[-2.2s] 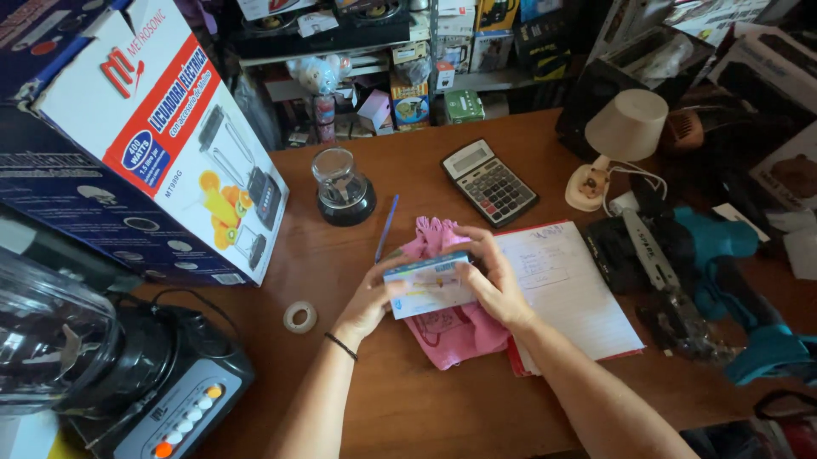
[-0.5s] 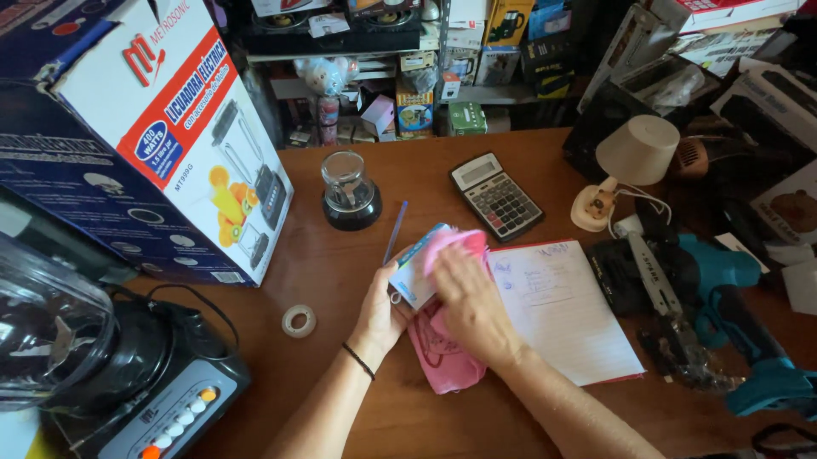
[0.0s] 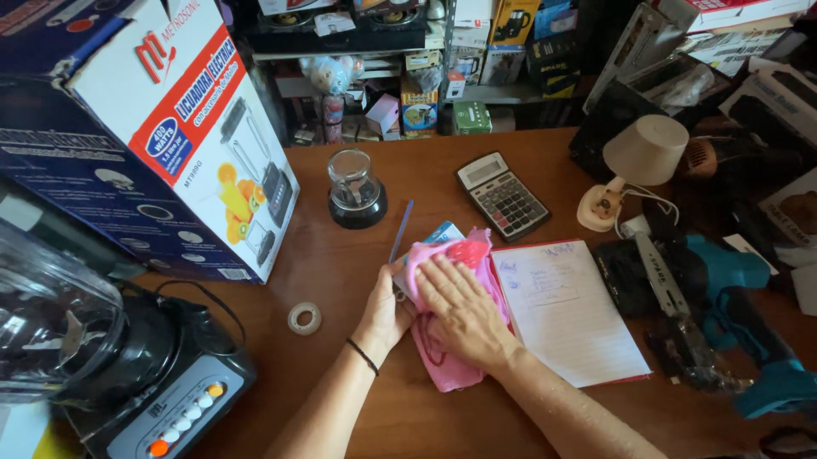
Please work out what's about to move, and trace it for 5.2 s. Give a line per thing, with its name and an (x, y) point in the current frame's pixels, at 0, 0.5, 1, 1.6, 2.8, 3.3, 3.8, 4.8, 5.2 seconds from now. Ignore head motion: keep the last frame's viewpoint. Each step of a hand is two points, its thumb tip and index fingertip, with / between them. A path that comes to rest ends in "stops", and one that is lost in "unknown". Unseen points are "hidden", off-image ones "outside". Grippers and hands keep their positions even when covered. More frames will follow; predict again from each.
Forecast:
small blue and white box: (428, 252) (429, 249) (440, 262) (429, 284) (427, 268) (412, 271) (427, 260) (433, 267) (434, 268)
left hand: (406, 259)/(421, 255) (405, 266)/(419, 262) (438, 278)/(431, 249) (444, 299)/(441, 260) (445, 288)/(419, 254) (422, 268)/(409, 270) (415, 262)/(408, 260) (397, 274)/(406, 251) (401, 277)/(408, 252)
right hand: (441, 319)/(414, 275) (435, 317)/(407, 291) (494, 271)/(494, 224) (459, 300)/(435, 264) (472, 285)/(450, 261) (455, 299)/(429, 281) (479, 278)/(459, 241) (459, 286)/(468, 238) (454, 284)/(470, 236)

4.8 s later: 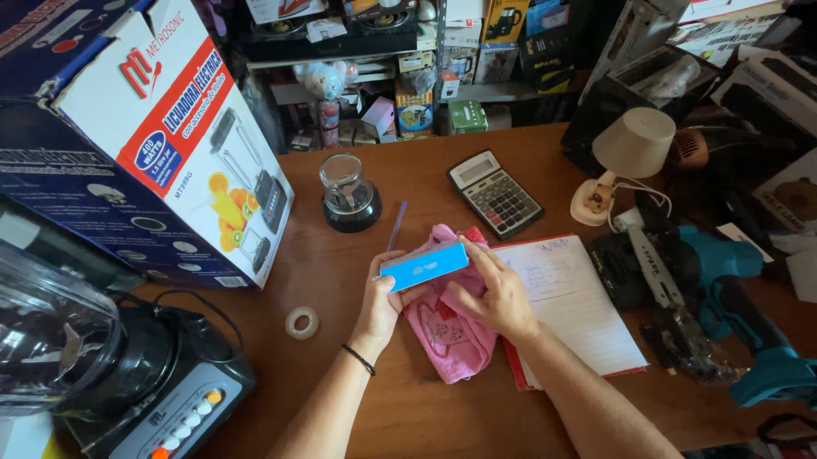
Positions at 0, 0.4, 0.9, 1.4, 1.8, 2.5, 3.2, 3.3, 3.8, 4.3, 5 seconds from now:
small blue and white box: (425, 268) (426, 268) (432, 268) (424, 261) (419, 256) (406, 267) (436, 269) (433, 269) (420, 285) (429, 274) (417, 278)
pink cloth: (452, 312) (452, 312) (452, 312) (453, 314) (453, 306) (452, 303) (457, 304) (457, 301) (448, 289) (450, 299) (445, 312)
left hand: (390, 276)/(399, 253) (394, 279)/(402, 253) (399, 279)/(401, 252) (397, 260)/(403, 256) (407, 267)/(408, 267) (399, 266)/(404, 265) (435, 299)/(423, 263) (435, 296)/(420, 258) (431, 298)/(429, 263) (427, 293)/(430, 262) (409, 276)/(424, 266)
right hand: (451, 285)/(458, 238) (446, 284)/(459, 236) (458, 277)/(463, 240) (467, 261)/(486, 225) (430, 307)/(418, 283) (442, 308)/(414, 284) (481, 274)/(475, 233) (480, 276)/(466, 238) (451, 304)/(436, 281) (472, 277)/(448, 248) (457, 283)/(450, 293)

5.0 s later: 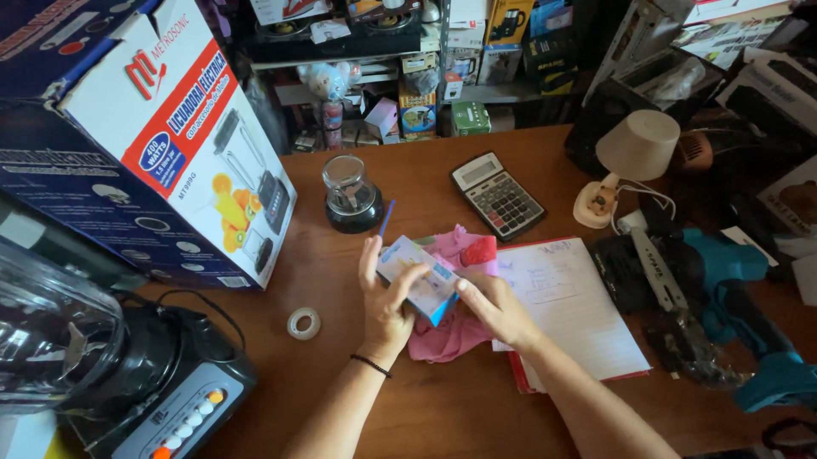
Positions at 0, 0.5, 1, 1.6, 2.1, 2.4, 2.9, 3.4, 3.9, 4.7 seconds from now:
small blue and white box: (419, 278) (424, 263) (427, 263) (446, 267) (447, 275) (446, 274) (435, 272) (443, 256) (433, 264) (376, 244)
pink cloth: (453, 298) (453, 298) (453, 298) (453, 298) (453, 298) (453, 298) (453, 298) (453, 298) (453, 298) (427, 304)
left hand: (411, 276)/(426, 267) (396, 269)/(398, 246) (436, 286)/(408, 251) (425, 280)/(419, 269) (422, 283)/(420, 277) (416, 271)/(428, 276) (386, 267)/(402, 250) (413, 281)/(413, 252) (396, 267)/(395, 241) (376, 257)/(348, 254)
right hand: (459, 284)/(452, 294) (439, 290)/(433, 276) (441, 286)/(436, 278) (481, 254)/(481, 251) (487, 248)/(484, 259) (486, 248)/(483, 261) (467, 262)/(457, 266) (445, 275)/(440, 260) (457, 267)/(457, 254) (434, 304)/(449, 252)

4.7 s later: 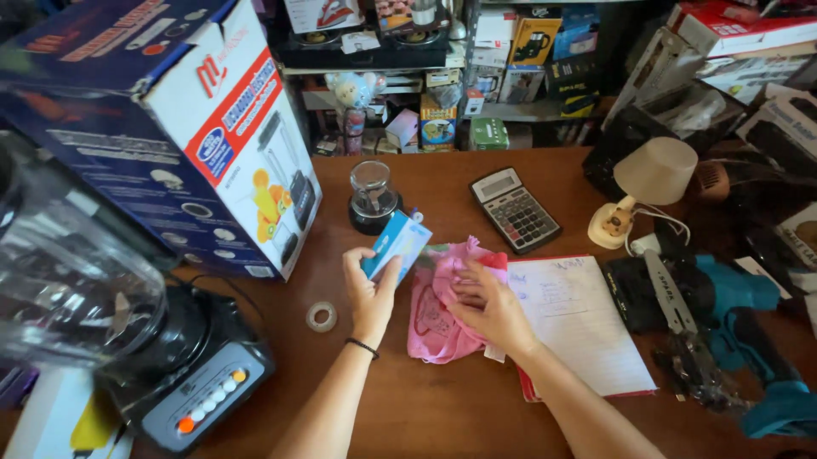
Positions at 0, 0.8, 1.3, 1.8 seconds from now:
small blue and white box: (397, 247) (304, 407) (216, 431) (114, 458)
pink cloth: (453, 302) (447, 306) (439, 310) (440, 310)
left hand: (396, 259)/(369, 255) (311, 424)/(286, 422) unknown
right hand: (449, 310)/(466, 260) (444, 307)/(449, 271) stops

